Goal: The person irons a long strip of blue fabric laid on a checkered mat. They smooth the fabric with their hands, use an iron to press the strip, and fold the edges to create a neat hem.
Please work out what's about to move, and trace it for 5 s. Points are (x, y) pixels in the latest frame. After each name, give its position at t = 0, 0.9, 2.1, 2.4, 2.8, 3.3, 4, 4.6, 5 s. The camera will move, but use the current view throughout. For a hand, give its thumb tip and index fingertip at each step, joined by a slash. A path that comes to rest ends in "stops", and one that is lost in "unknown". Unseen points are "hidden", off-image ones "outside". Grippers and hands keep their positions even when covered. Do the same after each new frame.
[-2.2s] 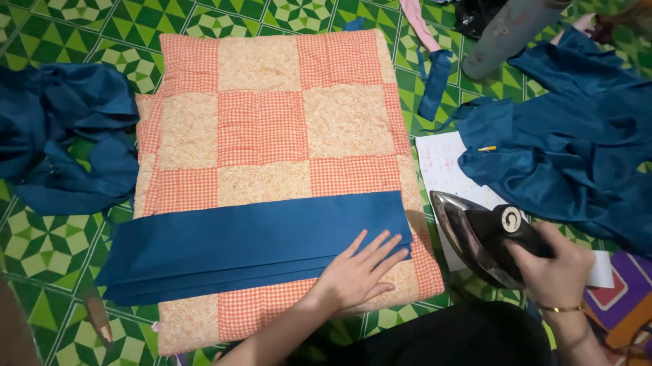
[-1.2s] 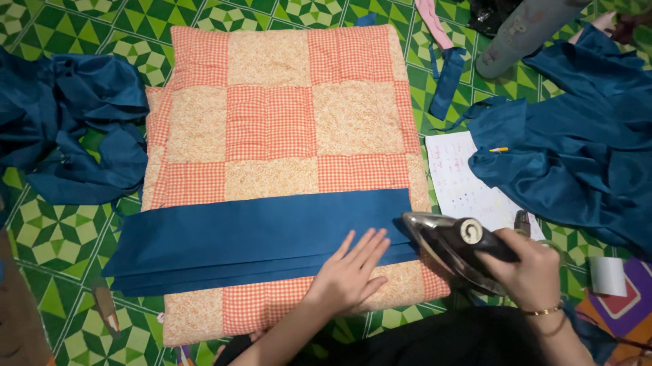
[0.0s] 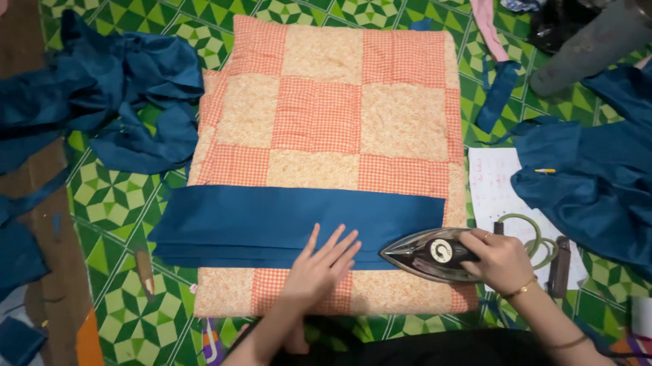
black and silver clothes iron: (438, 256) (427, 254) (372, 248) (355, 246) (334, 245) (306, 245) (390, 247) (433, 250) (432, 251)
left hand: (343, 266)/(357, 241) (258, 260)/(274, 239) (172, 257)/(187, 234) (168, 255)/(178, 234) (168, 253)/(179, 235) (165, 251)/(172, 236) (166, 249)/(172, 238) (172, 249)/(173, 241) (227, 245)/(225, 227)
right hand: (465, 264)/(463, 239) (450, 254)/(446, 228) (387, 243)/(389, 221) (369, 244)/(371, 221) (345, 241)/(348, 220) (314, 242)/(318, 221) (406, 246)/(409, 224) (455, 248)/(457, 227) (453, 247)/(456, 227)

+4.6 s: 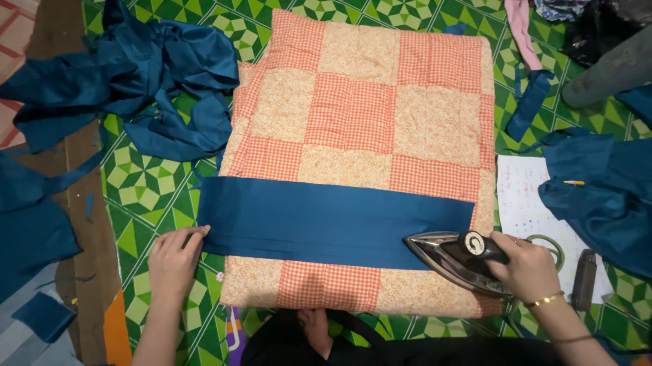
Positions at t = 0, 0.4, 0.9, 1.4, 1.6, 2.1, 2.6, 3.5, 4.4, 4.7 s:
black and silver clothes iron: (464, 259) (463, 259) (464, 260) (593, 277) (613, 289) outside (606, 278) (445, 246) (439, 247) (428, 247)
long pleated blue fabric strip: (335, 225) (335, 225) (335, 225) (335, 225) (342, 231) (373, 238) (387, 224) stops
left hand: (202, 240)/(204, 232) (258, 240)/(257, 221) (302, 243)/(299, 210) (432, 280)/(464, 255) (462, 288)/(498, 267) (528, 276)/(564, 259) (461, 290)/(468, 252) (329, 265)/(348, 240) (276, 253)/(292, 229) (265, 249)/(284, 226)
right hand: (487, 258)/(491, 237) (485, 258)/(490, 237) (489, 258)/(493, 238) (631, 283)/outside outside outside (646, 291)/outside (469, 247)/(467, 221) (459, 246)/(457, 219) (447, 246)/(444, 220)

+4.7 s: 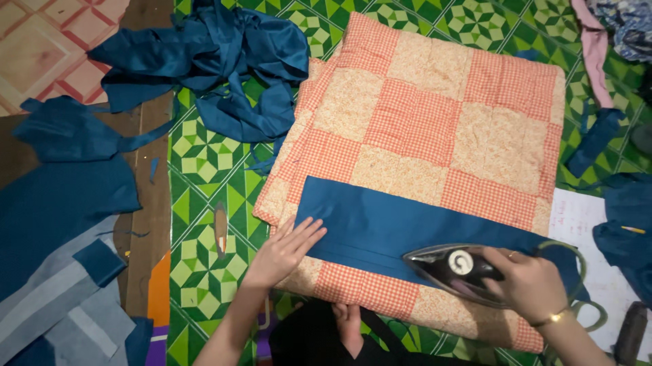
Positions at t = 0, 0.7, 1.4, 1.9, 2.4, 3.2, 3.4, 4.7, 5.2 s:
black and silver clothes iron: (461, 272) (415, 266) (353, 245) (324, 238) (297, 231) (299, 235) (309, 239) (305, 231) (298, 233)
left hand: (299, 244)/(322, 225) (319, 257)/(315, 221) (296, 239)/(293, 209) (279, 235)/(275, 208) (248, 239)/(246, 219) (249, 238)/(247, 219) (247, 237)/(246, 218) stops
right hand: (482, 276)/(483, 248) (433, 269)/(435, 244) (357, 250)/(365, 225) (324, 242)/(335, 217) (293, 234)/(305, 211) (295, 240)/(308, 219) (302, 242)/(316, 220) (302, 235)/(316, 213) (296, 236)/(293, 206)

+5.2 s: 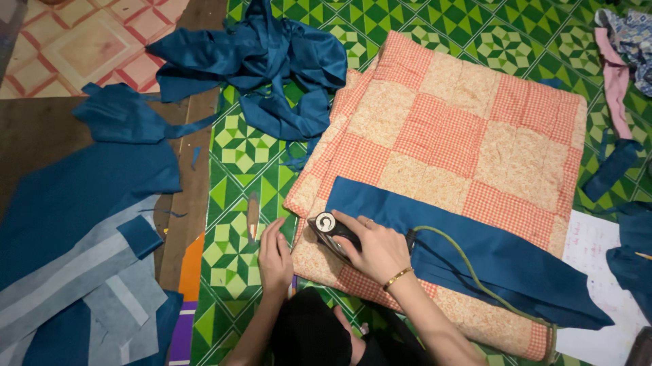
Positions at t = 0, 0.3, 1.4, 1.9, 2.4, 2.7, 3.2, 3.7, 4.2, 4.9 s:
black and silver clothes iron: (338, 237) (339, 237) (338, 240) (632, 341) outside outside (642, 309) (647, 319) stops
long pleated blue fabric strip: (456, 255) (456, 255) (456, 255) (456, 255) (452, 259) (447, 256) (444, 257) (432, 251) (419, 252) (412, 250)
left hand: (280, 234)/(281, 219) (279, 235)/(280, 220) (280, 237)/(281, 221) (297, 229)/(294, 214) (329, 214)/(309, 219) (319, 208)/(302, 208) (315, 211)/(303, 195) (440, 285)/(460, 262) (439, 272)/(457, 260) (437, 314)/(457, 279)
right hand: (336, 240)/(335, 211) (335, 242)/(335, 216) (338, 248)/(336, 217) outside outside outside outside outside (579, 324)/(590, 306) (580, 321)/(564, 317)

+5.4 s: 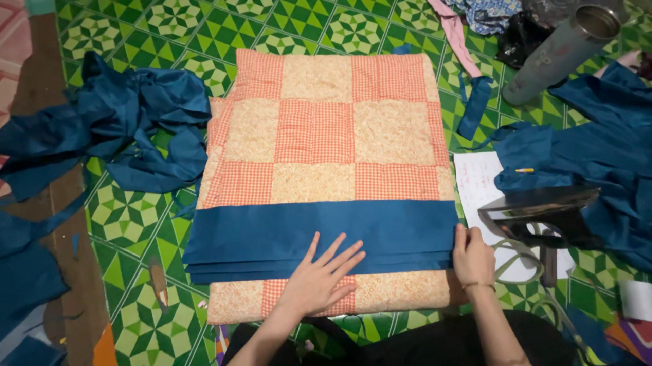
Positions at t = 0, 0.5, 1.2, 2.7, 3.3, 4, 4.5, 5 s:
long pleated blue fabric strip: (324, 239) (338, 237) (349, 238) (347, 237) stops
left hand: (356, 288)/(361, 252) (340, 282)/(339, 245) (295, 272)/(275, 239) (285, 240)/(280, 211) (226, 252)/(213, 252) (221, 247)/(214, 245) (221, 248)/(211, 244) (278, 246)/(276, 218)
right hand: (459, 226)/(464, 238) (474, 226)/(485, 228) (451, 234)/(459, 225) (391, 240)/(399, 210) stops

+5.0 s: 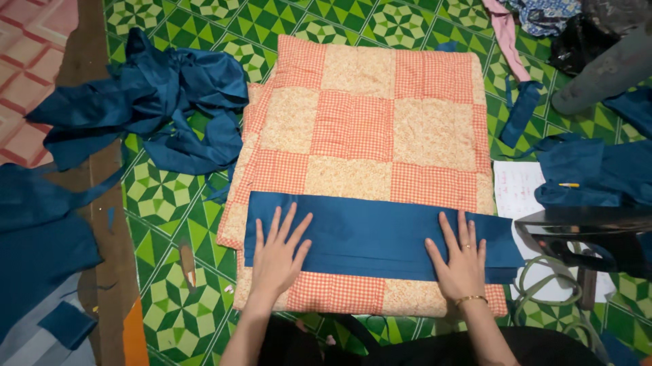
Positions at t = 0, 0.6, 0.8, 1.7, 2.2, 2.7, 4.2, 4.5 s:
long pleated blue fabric strip: (379, 238) (368, 239) (365, 236) (377, 248) stops
left hand: (309, 243)/(309, 214) (286, 239)/(281, 210) (282, 235)/(276, 206) (279, 151)/(299, 136) (312, 207)/(320, 194) (315, 202)/(318, 191) (283, 217)/(284, 206) (283, 221)/(283, 208)
right hand: (427, 245)/(442, 214) (477, 243)/(484, 220) (478, 236)/(485, 215) (479, 175)/(473, 168) (418, 218)/(415, 214) (400, 233)/(398, 228) (365, 225)/(369, 209) (363, 227)/(367, 210)

